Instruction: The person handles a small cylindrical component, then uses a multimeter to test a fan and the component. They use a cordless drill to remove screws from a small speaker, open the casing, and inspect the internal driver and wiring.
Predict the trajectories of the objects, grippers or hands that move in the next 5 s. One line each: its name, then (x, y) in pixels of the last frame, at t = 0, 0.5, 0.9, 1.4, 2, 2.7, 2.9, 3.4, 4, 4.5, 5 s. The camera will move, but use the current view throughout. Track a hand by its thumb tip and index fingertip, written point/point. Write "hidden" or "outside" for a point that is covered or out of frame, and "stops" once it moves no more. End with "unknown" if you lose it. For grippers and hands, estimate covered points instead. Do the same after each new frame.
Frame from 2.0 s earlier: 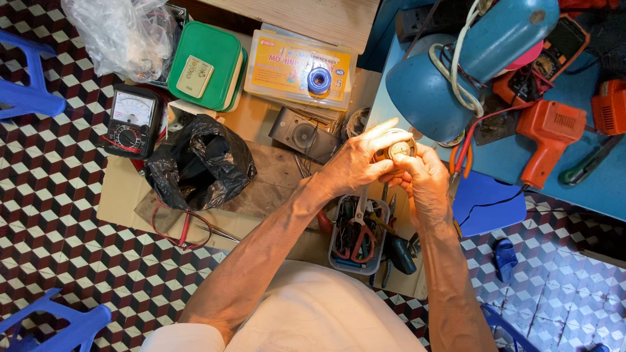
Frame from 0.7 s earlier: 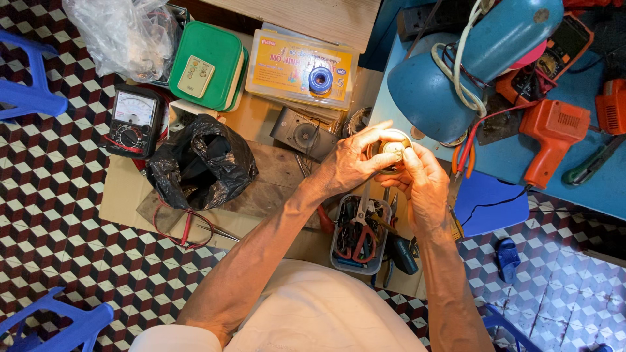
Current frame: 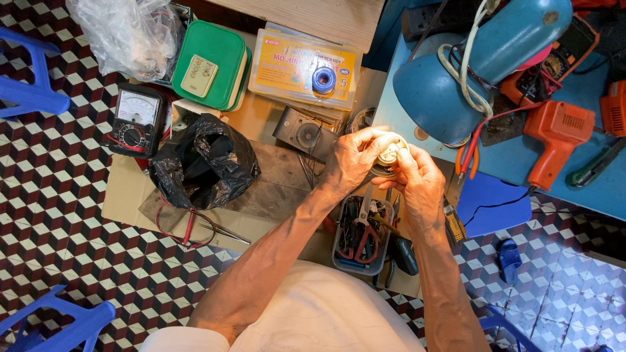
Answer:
small round speaker driver: (388, 153) (387, 152) (389, 151) (388, 155) (387, 155) (384, 170) (357, 169) (306, 193) (286, 189) (287, 178) (268, 176)
left hand: (388, 139)/(394, 138) (386, 138)/(392, 134) (383, 138)/(388, 133) (388, 144)/(392, 136) (386, 143)/(389, 137) (378, 165)/(381, 158) (359, 186)/(361, 172) (314, 190)/(312, 198) (281, 205)/(278, 191) (267, 189)/(272, 186) (255, 193)/(296, 191)
right hand: (405, 152)/(393, 145) (405, 152)/(391, 144) (396, 158)/(387, 143) (401, 152)/(391, 146) (399, 159)/(387, 145) (395, 183)/(388, 164) (377, 199)/(368, 177) (315, 228)/(313, 212) (335, 264)/(331, 251) (322, 256)/(317, 268) (264, 235)/(267, 204)

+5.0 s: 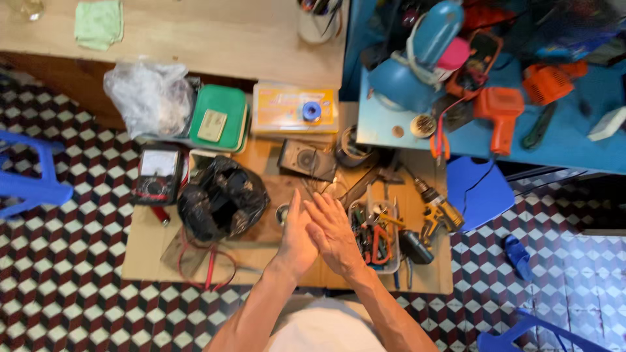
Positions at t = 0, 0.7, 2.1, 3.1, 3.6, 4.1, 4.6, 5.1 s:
orange digital multimeter: (475, 64) (495, 63) outside (189, 273) (131, 280) (69, 335) (88, 325) (74, 350)
red and black test probe leads: (440, 127) (440, 127) outside (282, 236) (246, 213) (264, 254) (258, 262) (194, 171)
left hand: (298, 199)/(327, 195) (315, 224)/(309, 218) (413, 212)/(413, 200) outside/(167, 313) (113, 319)/(122, 298) (63, 345)/(53, 349) (69, 338)/(75, 336) (78, 351)/outside
right hand: (313, 225)/(311, 201) (519, 57)/(526, 58) outside (229, 234)/(222, 236) (239, 239)/(244, 246) (271, 241)/(280, 249) (254, 254)/(265, 256) (206, 153)/(194, 171)

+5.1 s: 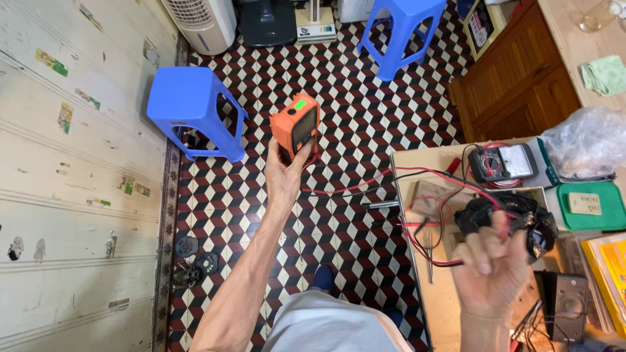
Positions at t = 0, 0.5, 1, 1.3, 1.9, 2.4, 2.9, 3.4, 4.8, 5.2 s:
orange digital multimeter: (296, 129) (278, 128) (281, 75) (296, 1) outside outside outside outside (387, 45) (390, 149)
pedestal fan with green blades: (267, 18) (267, 18) (267, 18) (267, 18) (267, 18) outside outside outside (322, 40) (322, 40)
red and black test probe leads: (489, 215) (363, 164) (262, 101) (266, 11) outside outside outside outside (378, 55) (345, 200)
left hand: (309, 147)/(295, 136) (265, 119)/(282, 129) (267, 59)/(262, 68) outside outside outside outside outside (389, 29)/(391, 58) (398, 144)/(396, 161)
right hand: (526, 236)/(499, 225) (386, 139)/(375, 135) (305, 55)/(295, 61) outside outside outside outside outside (390, 100)/(385, 102) (343, 226)/(332, 218)

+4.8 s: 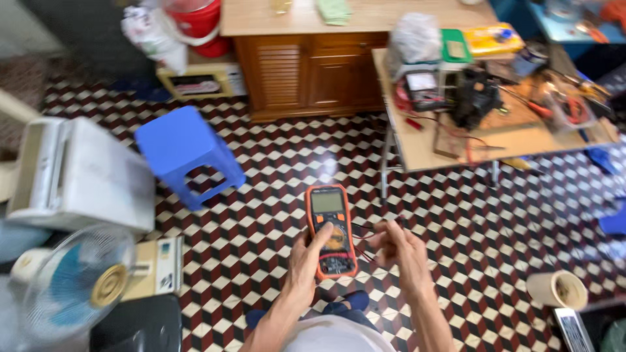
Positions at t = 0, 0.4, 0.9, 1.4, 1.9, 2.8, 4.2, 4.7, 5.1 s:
orange digital multimeter: (331, 231) (406, 220) (489, 169) (523, 124) (486, 129) (436, 138) (470, 86) stops
black plastic bag: (474, 96) (474, 96) (474, 96) (474, 96) (474, 96) (468, 103) (468, 84) stops
red and black test probe leads: (386, 233) (567, 234) outside outside (547, 104) (533, 64) stops
left hand: (328, 229)/(333, 226) (404, 214)/(403, 216) (487, 168)/(479, 170) (522, 127)/(511, 129) (487, 133)/(471, 137) (436, 141)/(424, 146) (460, 89)/(453, 105) stops
right hand: (393, 221)/(375, 228) (526, 245)/(507, 259) (593, 173)/(581, 174) outside/(617, 113) (522, 124)/(531, 137) (479, 96)/(477, 97) (475, 94)/(480, 93) stops

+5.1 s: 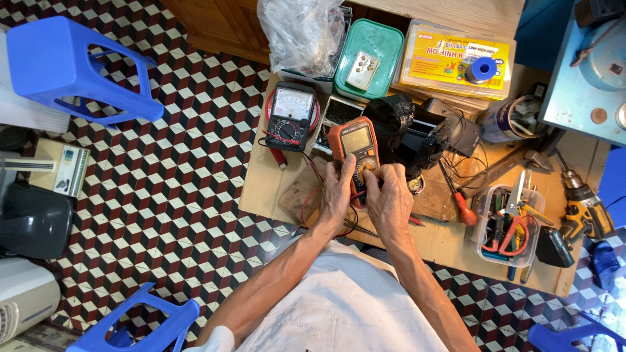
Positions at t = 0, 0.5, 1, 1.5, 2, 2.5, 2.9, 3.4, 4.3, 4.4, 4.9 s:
small round speaker driver: (416, 183) (416, 183) (416, 183) (416, 183) (416, 183) (416, 183) (416, 183) (416, 183) (416, 183) (420, 188) (424, 219)
orange digital multimeter: (355, 160) (361, 170) (356, 183) (355, 185) (355, 187) (349, 191) (330, 193) stops
red and black test probe leads: (415, 221) hidden hidden hidden hidden hidden (418, 248) (495, 267) outside (603, 277) (585, 263)
left hand: (350, 159)/(350, 163) (351, 159)/(354, 172) (344, 162)/(355, 174) (342, 164)/(353, 179) (339, 168)/(350, 179) (335, 169)/(346, 179) (319, 182)/(328, 188) (360, 189)/(360, 181) (423, 212)/(415, 210) (419, 205)/(423, 188) (435, 223)/(432, 208)
right hand: (367, 171)/(375, 177) (364, 185)/(371, 178) (357, 198)/(356, 188) (354, 200)/(354, 190) (353, 204)/(351, 193) (350, 206)/(343, 195) (425, 239)/(435, 233) (508, 253)/(509, 257) (611, 260)/(595, 241) (591, 267)/(578, 253) (558, 252)/(533, 247)

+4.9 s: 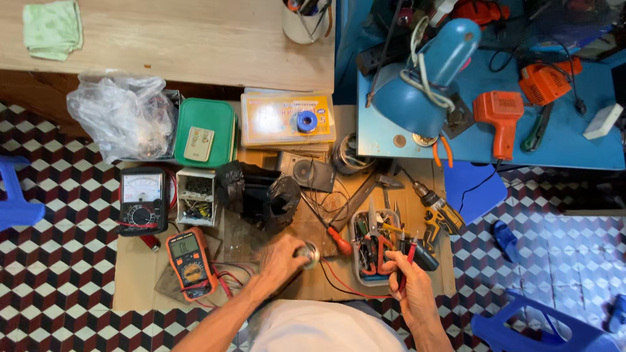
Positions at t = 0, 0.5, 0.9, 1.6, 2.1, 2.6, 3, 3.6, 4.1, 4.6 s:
small round speaker driver: (307, 255) (375, 145) (373, 139) stops
red and black test probe leads: (407, 260) (421, 204) (391, 186) (396, 154) (399, 153) (395, 157) (398, 156) (396, 155) (396, 152) (393, 149)
left hand: (309, 259)/(304, 245) (384, 131)/(392, 128) (391, 171)/(388, 177) (376, 154)/(372, 149) (374, 149)/(371, 140) (372, 150)/(367, 139) (376, 154)/(369, 148) (381, 155)/(377, 149) stops
right hand: (401, 254)/(388, 254) (418, 204)/(406, 212) (389, 191)/(380, 196) (403, 154)/(394, 143) (404, 154)/(398, 139) (403, 157)/(395, 141) (401, 153)/(396, 139) (398, 152)/(392, 141) stops

